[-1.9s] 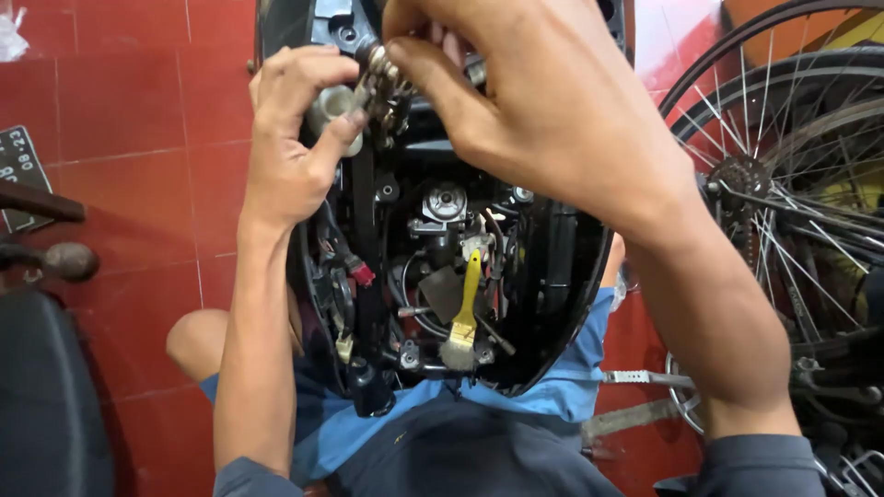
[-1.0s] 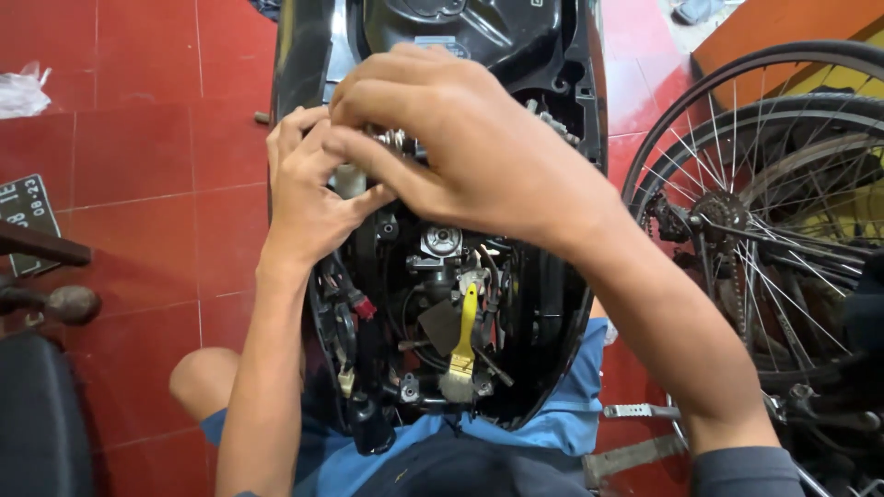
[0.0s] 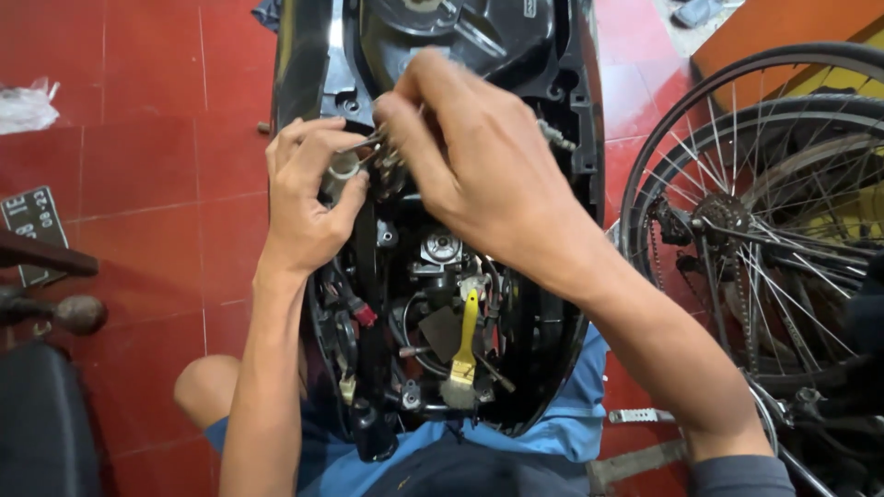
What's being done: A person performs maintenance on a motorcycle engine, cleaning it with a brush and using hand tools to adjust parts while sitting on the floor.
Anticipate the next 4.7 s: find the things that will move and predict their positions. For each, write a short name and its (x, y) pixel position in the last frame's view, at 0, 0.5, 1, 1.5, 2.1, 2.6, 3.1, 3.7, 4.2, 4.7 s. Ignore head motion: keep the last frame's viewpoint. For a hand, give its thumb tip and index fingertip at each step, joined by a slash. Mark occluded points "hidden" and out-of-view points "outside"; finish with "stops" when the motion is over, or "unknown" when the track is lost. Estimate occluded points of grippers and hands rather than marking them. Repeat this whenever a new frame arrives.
folding metal multi-tool: (385, 157) (382, 176) (377, 151) (395, 154) (389, 168) (379, 168) (399, 140) (397, 157) (397, 191) (395, 168)
left hand: (364, 181)/(364, 146) (372, 187)/(380, 163) (403, 189)/(364, 139) (394, 193)/(385, 139) (404, 202)/(377, 164) (394, 175)/(366, 129) (413, 183)/(390, 126) (402, 195)/(380, 160) (423, 200)/(383, 161) unknown
right hand: (390, 110)/(414, 116) (377, 124)/(380, 112) (324, 152)/(322, 106) (445, 104)/(408, 119) (439, 77)/(409, 127) (303, 157)/(316, 163) (427, 90)/(413, 104) (398, 112)/(397, 142) (366, 167)/(391, 156) (374, 174)/(401, 151)

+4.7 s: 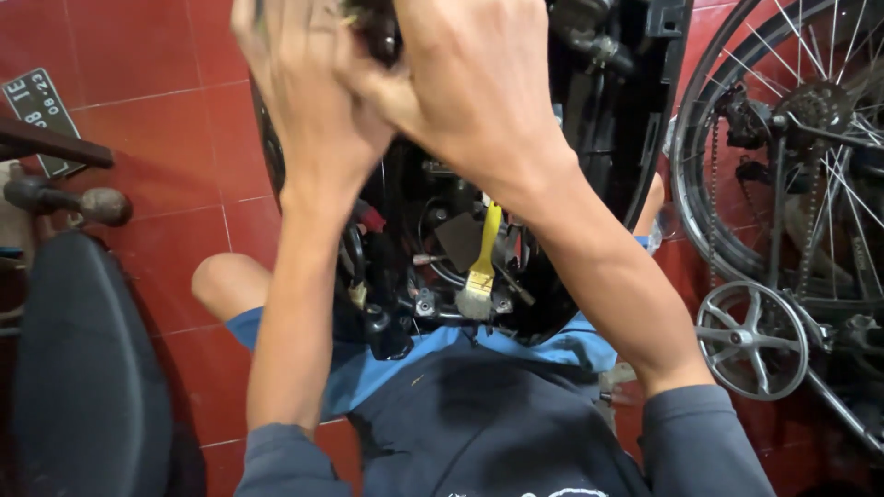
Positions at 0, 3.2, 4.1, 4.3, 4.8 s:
folding metal multi-tool: (376, 25) (500, 45) (567, 357) (570, 345) (526, 321)
right hand: (348, 33)/outside (525, 25)/(559, 47) (545, 362)/(542, 332) (555, 343)/(557, 325) (535, 327)/(529, 313)

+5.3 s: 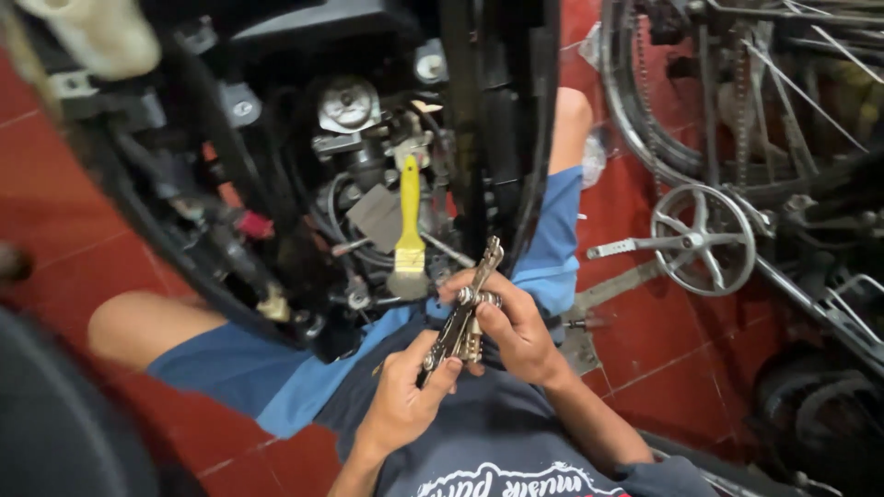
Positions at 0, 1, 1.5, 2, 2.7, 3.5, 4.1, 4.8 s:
folding metal multi-tool: (466, 315) (521, 338) (499, 347) hidden hidden hidden hidden hidden
yellow paintbrush: (409, 228) (409, 228) (409, 228) (409, 228) (409, 228) (409, 228) (433, 274) (279, 132)
left hand: (460, 361)/(465, 350) (553, 306)/(559, 292) (549, 315)/(557, 309) (617, 311)/(633, 298) (362, 292)/(356, 262) (407, 302)/(390, 272) (373, 326)/(349, 315) (357, 305)/(359, 286)
right hand: (483, 306)/(455, 287) (527, 324)/(536, 327) (500, 347)/(509, 348) (594, 279)/(596, 273) (485, 229)/(496, 210) (423, 307)/(422, 288) (414, 297)/(394, 254) (225, 111)/(231, 111)

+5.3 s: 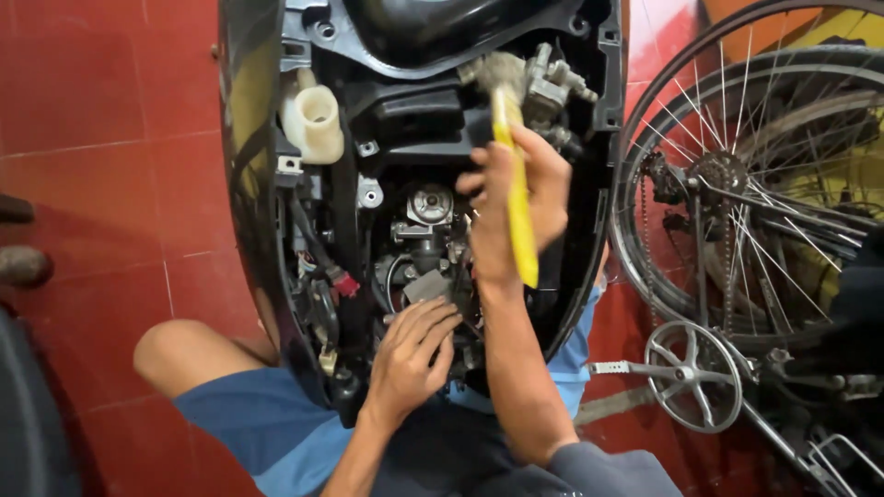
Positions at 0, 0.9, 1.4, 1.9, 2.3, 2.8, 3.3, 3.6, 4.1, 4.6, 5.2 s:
yellow paintbrush: (512, 168) (474, 146) (446, 128) (473, 159) (476, 149) (465, 178) (520, 158) (563, 167) (565, 292) (508, 192) (486, 142)
black plastic cover: hidden hidden hidden hidden hidden hidden (429, 322) (414, 326) (442, 242) (427, 149) (403, 112)
left hand: (448, 336)/(457, 319) (455, 328)/(445, 292) (454, 333)/(445, 295) (459, 333)/(447, 299) (450, 332)/(441, 303) (416, 332)/(417, 321) (453, 321)/(396, 287) (439, 324)/(393, 298) (422, 268)/(437, 221) (418, 186)/(355, 155) (427, 199)/(359, 142)
right hand: (498, 154)/(517, 138) (457, 119)/(464, 115) (432, 89)/(431, 57) (457, 136)/(448, 109) (461, 130)/(448, 112) (401, 147)/(378, 135) (442, 126)/(425, 155) (555, 147)/(525, 116) (514, 267)/(524, 224) (464, 170)/(490, 136) (445, 123)/(459, 104)

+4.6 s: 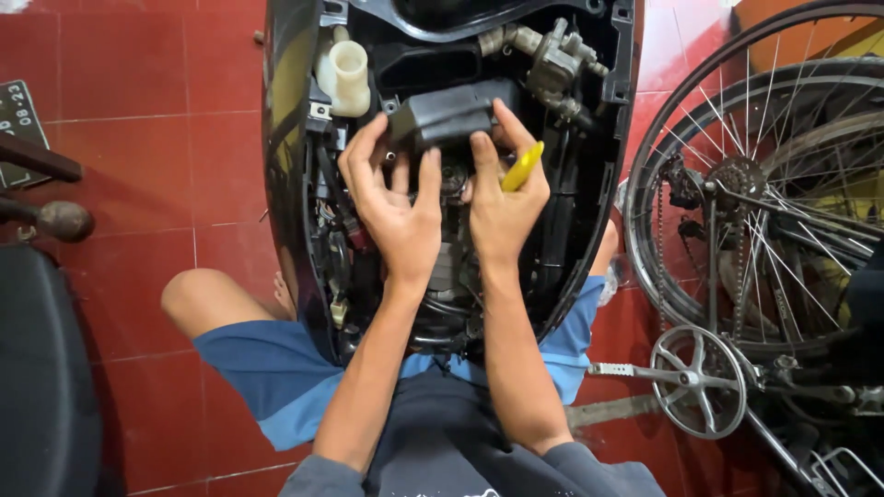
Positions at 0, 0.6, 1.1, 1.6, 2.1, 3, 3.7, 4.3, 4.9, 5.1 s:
yellow paintbrush: (519, 168) (501, 121) (528, 231) (538, 343) (624, 427) (512, 474) (568, 453) (519, 392) (444, 304) (467, 285)
black plastic cover: (447, 116) (429, 81) (451, 169) (471, 304) (564, 392) (517, 457) hidden hidden hidden hidden
left hand: (436, 149)/(383, 114) (444, 165)/(388, 103) (444, 218)/(397, 174) (454, 321)/(438, 278) (567, 448)/(538, 352) (540, 436)/(546, 416) (597, 420)/(612, 406) (301, 348)/(267, 313) (340, 331)/(333, 307) (341, 326)/(335, 304)
right hand: (479, 138)/(505, 109) (465, 93)/(480, 79) (488, 196)/(511, 158) (494, 339)/(511, 290) (553, 413)/(587, 382) (501, 459)/(505, 468) (555, 431)/(551, 423) (520, 381)/(527, 364) (436, 282)/(437, 269) (449, 273)/(451, 255)

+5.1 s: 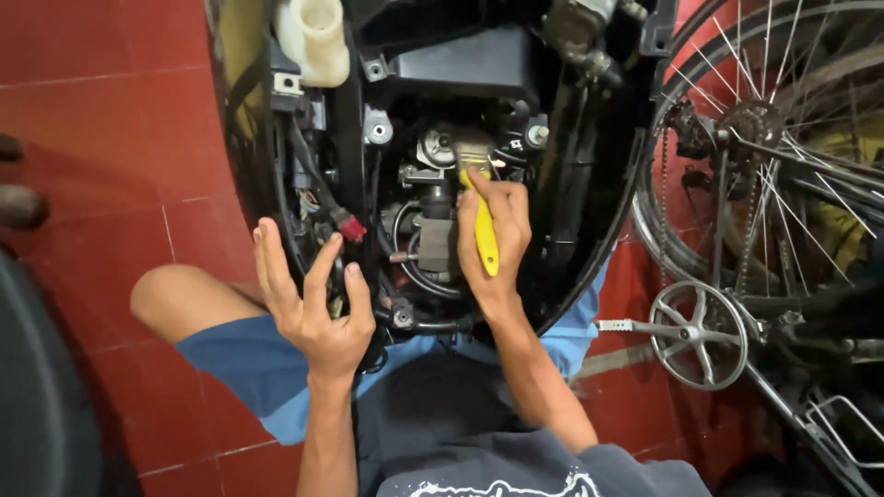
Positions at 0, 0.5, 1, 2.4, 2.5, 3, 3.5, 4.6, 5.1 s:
yellow paintbrush: (479, 207) (480, 193) (449, 214) (443, 130) (449, 144) (494, 163) (481, 179) (465, 208) (481, 195)
left hand: (349, 259)/(340, 235) (350, 248)/(340, 223) (346, 243)/(337, 220) (342, 242)/(332, 220) (339, 242)/(332, 219) (346, 241)/(338, 218) stops
right hand: (459, 195)/(460, 175) (462, 182)/(460, 164) (435, 198)/(432, 181) (415, 129)/(410, 116) (421, 139)/(414, 130) (472, 158)/(469, 131) (462, 166)/(458, 139) (448, 199)/(451, 173) (458, 189)/(451, 180)

